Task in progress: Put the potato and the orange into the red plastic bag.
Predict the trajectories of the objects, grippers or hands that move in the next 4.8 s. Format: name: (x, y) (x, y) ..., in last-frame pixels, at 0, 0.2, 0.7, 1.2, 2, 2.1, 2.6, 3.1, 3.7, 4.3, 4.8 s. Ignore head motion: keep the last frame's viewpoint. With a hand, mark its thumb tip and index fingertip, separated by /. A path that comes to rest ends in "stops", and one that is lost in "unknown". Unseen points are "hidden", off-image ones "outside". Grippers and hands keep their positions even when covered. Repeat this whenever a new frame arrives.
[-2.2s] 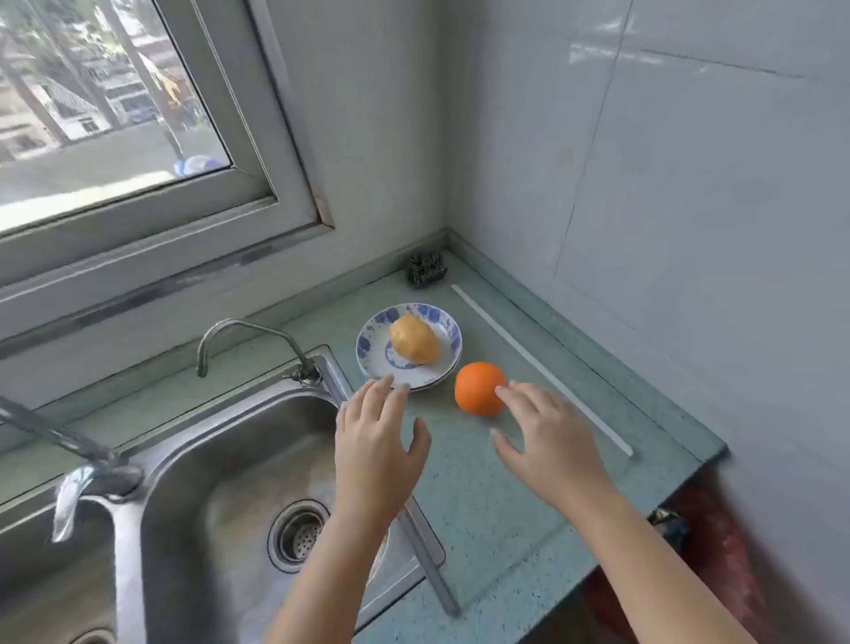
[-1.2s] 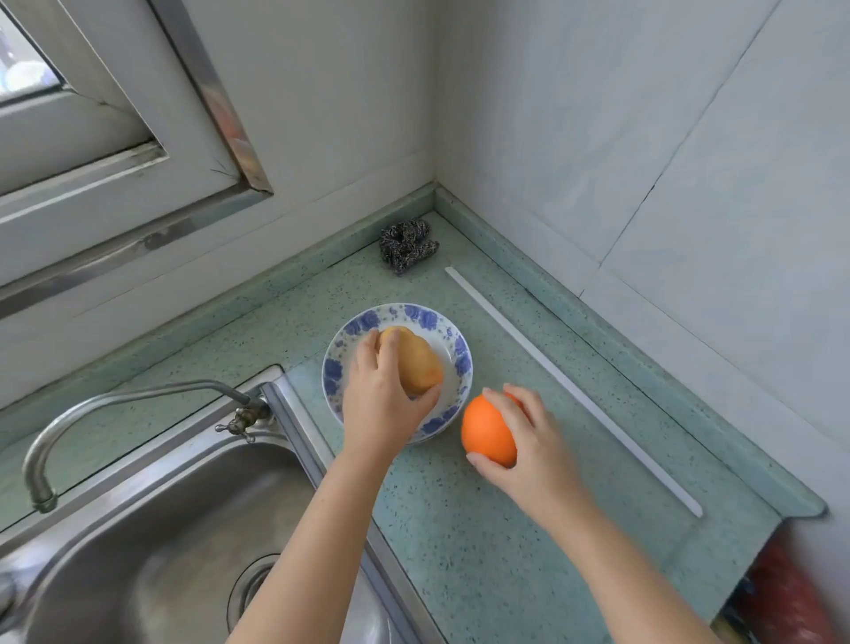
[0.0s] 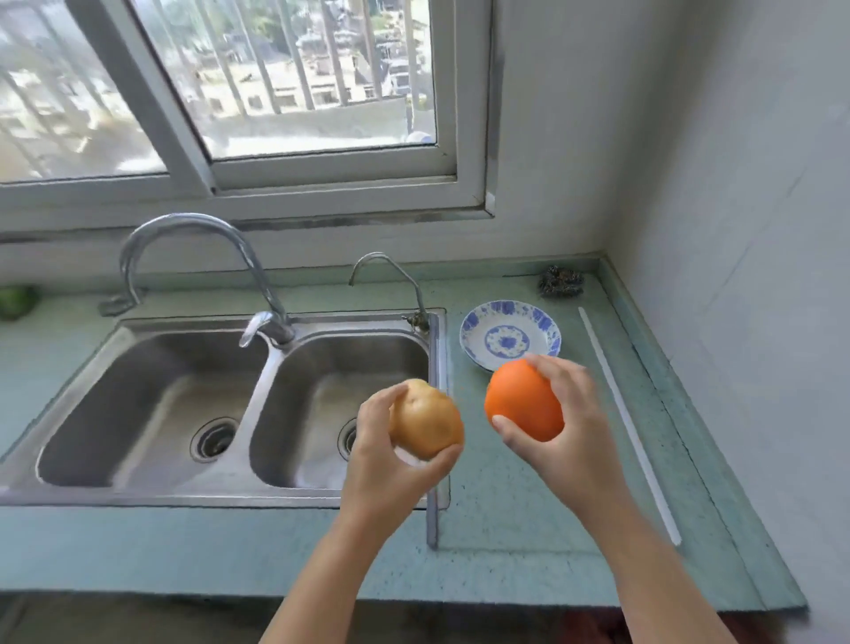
yellow-brown potato: (425, 420) (338, 466) outside hidden hidden hidden hidden hidden hidden hidden hidden
large orange: (525, 400) (444, 418) (182, 603) hidden hidden hidden hidden hidden hidden hidden hidden
left hand: (462, 453)/(418, 387) (386, 490)/(326, 428) outside unknown
right hand: (491, 420)/(519, 355) (413, 452)/(429, 367) outside/(113, 563) unknown

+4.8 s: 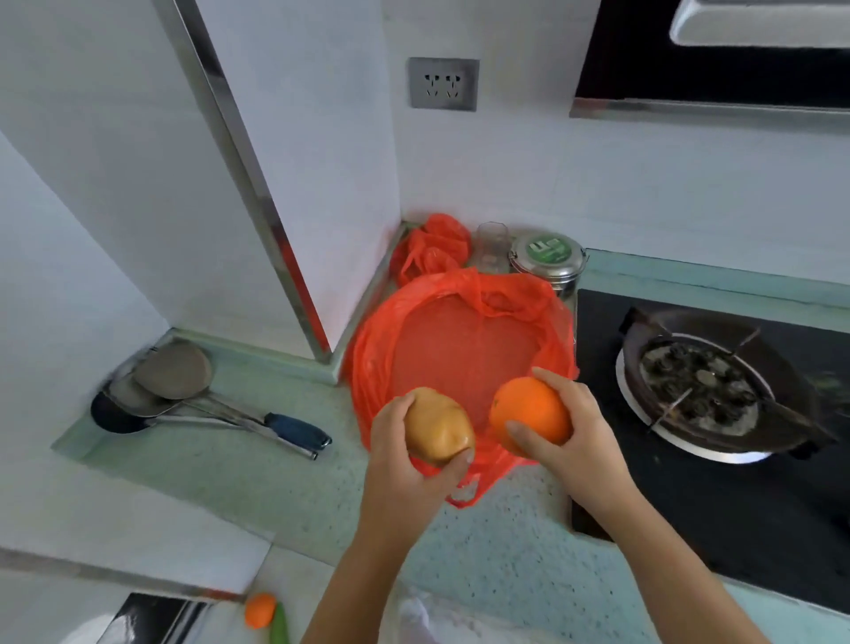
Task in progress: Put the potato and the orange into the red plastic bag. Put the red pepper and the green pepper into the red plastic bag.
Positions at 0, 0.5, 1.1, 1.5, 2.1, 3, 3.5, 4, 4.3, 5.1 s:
yellow-brown potato: (438, 426) (433, 341) (466, 317) (466, 315) (458, 317) (458, 317) (458, 317) hidden hidden hidden
large orange: (530, 416) (504, 348) (509, 322) (505, 318) (506, 323) (506, 323) (506, 323) hidden hidden hidden
left hand: (473, 454)/(420, 390) (454, 361)/(427, 311) (480, 333)/(462, 290) (479, 330)/(465, 288) (468, 328)/(452, 299) (628, 445)/(637, 418) outside unknown
right hand: (507, 424)/(532, 365) (483, 347)/(509, 312) (489, 319)/(514, 292) (485, 315)/(513, 288) (496, 322)/(513, 295) (687, 475)/(704, 455) outside unknown

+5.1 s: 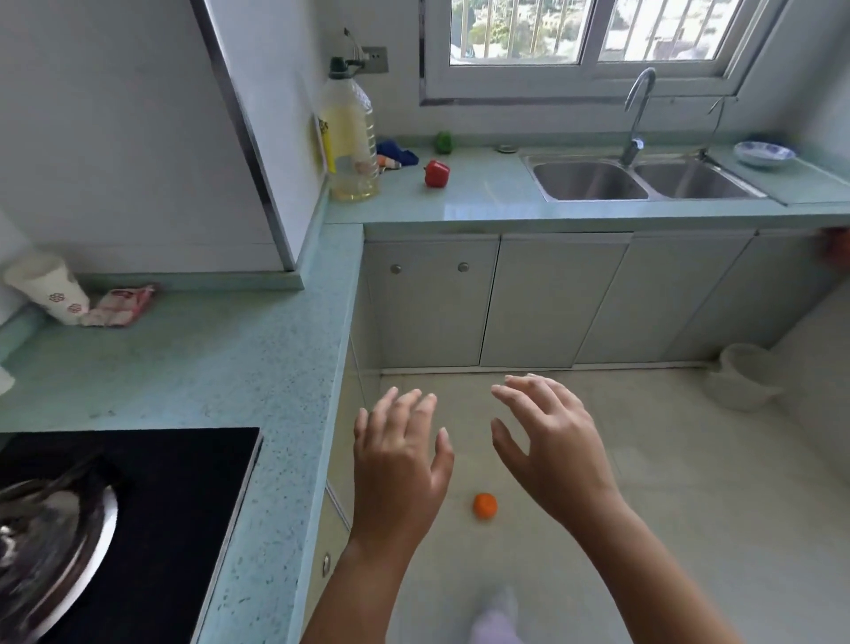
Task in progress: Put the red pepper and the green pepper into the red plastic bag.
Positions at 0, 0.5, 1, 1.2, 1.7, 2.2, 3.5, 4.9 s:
red bell pepper: (437, 174) (437, 174) (437, 174) (437, 174) (437, 174) (437, 174) (427, 144) (421, 124)
left hand: (439, 427)/(430, 401) (494, 247)/(487, 234) (482, 217)/(477, 210) (460, 187)/(455, 182) (432, 166)/(427, 165) (456, 150)/(446, 147) (439, 149)/(423, 141) (430, 127)/(416, 124)
right hand: (498, 414)/(500, 391) (536, 252)/(536, 246) (518, 222)/(520, 218) (491, 192)/(493, 190) (457, 156)/(460, 157) (474, 131)/(475, 133) (449, 148)/(450, 141) (434, 135)/(437, 123)

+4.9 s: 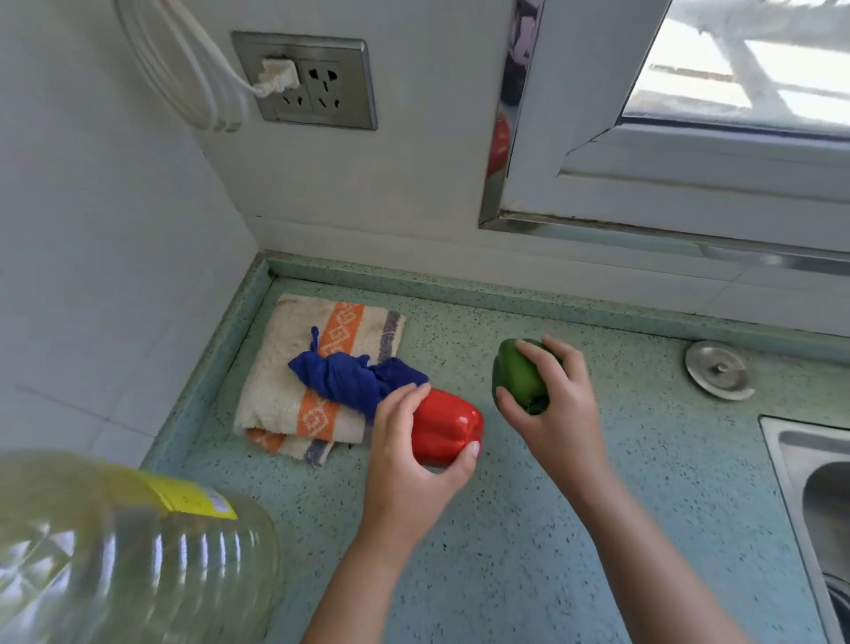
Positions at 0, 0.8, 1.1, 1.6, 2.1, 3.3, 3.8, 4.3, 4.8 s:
red bell pepper: (444, 426) outside hidden hidden hidden hidden hidden hidden hidden
green bell pepper: (522, 376) outside outside hidden hidden hidden hidden hidden hidden
left hand: (480, 444)/(433, 379) outside unknown
right hand: (497, 391)/(516, 343) outside outside unknown

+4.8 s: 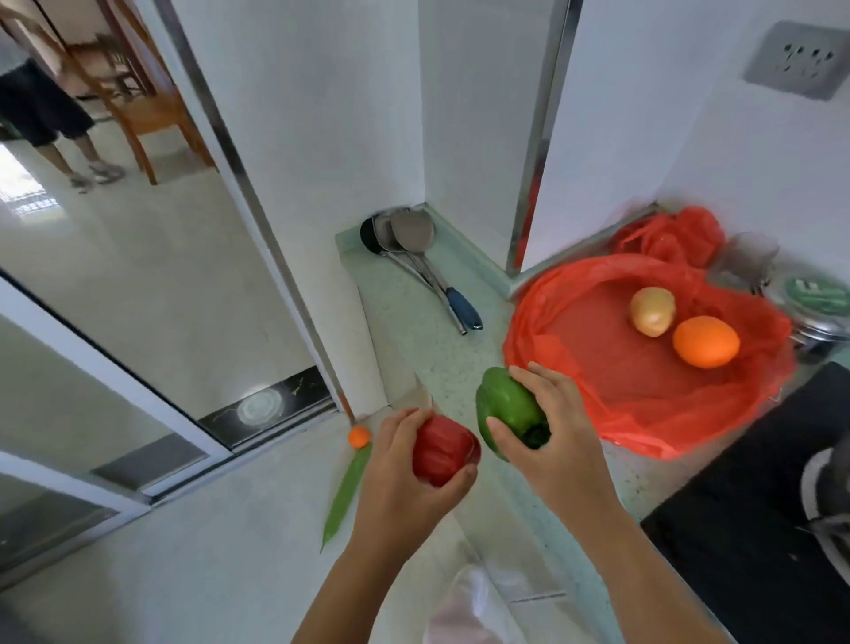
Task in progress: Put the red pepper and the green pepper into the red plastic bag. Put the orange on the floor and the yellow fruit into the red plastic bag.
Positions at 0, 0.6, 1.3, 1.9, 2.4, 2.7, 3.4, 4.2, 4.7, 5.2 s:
red bell pepper: (444, 449) (554, 310) (628, 316) (644, 316) (649, 321) (647, 319) (647, 319) hidden hidden hidden
green bell pepper: (511, 412) (620, 325) (672, 361) (680, 372) (679, 370) (678, 373) (678, 373) (678, 373) hidden hidden
left hand: (480, 474)/(438, 406) (576, 330)/(563, 285) (634, 338)/(648, 305) (644, 343)/(664, 312) (645, 346)/(667, 313) (650, 339)/(668, 318) (691, 416)/(725, 411) outside unknown
right hand: (489, 422)/(502, 369) (597, 319)/(628, 288) (649, 342)/(697, 336) (648, 353)/(695, 349) (651, 356)/(698, 348) (658, 367)/(702, 355) (683, 451)/(731, 459) outside unknown

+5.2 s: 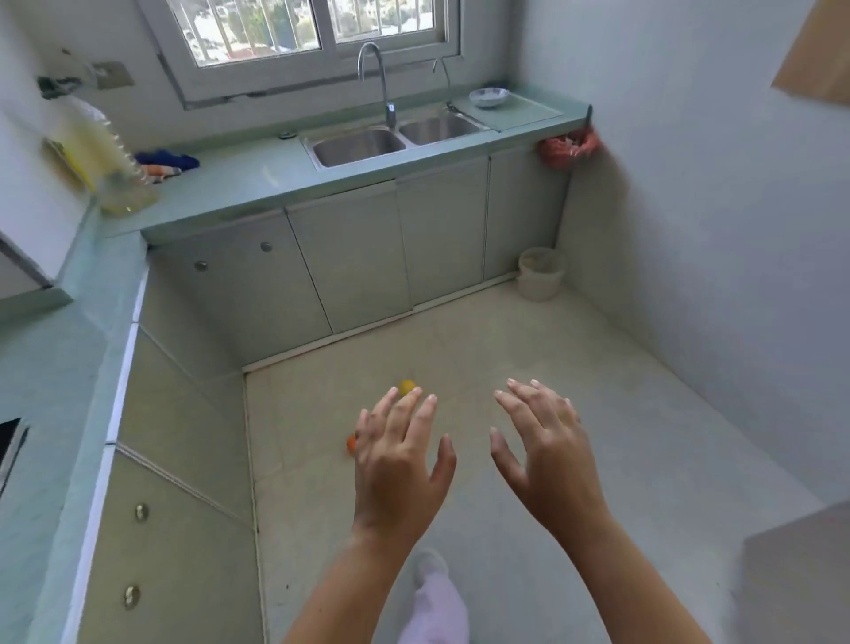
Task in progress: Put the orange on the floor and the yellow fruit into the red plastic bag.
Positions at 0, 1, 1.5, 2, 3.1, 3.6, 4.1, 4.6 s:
small orange: (353, 444) (353, 444) (353, 444) (353, 444) (353, 444) (365, 441) (364, 440) (355, 393)
round yellow fruit: (408, 388) (408, 388) (408, 388) (408, 388) (408, 388) (408, 392) (409, 394) (402, 358)
left hand: (442, 434)/(431, 400) (373, 270)/(362, 264) (349, 262)/(335, 264) (345, 335)/(336, 340) (369, 427)/(361, 435) (370, 439)/(357, 438) (369, 436)/(356, 438) (359, 388)/(348, 385)
right hand: (496, 428)/(498, 397) (403, 259)/(401, 249) (397, 246)/(391, 238) (383, 306)/(381, 303) (404, 386)/(396, 378) (407, 394)/(398, 385) (408, 398)/(400, 388) (401, 364)/(395, 352)

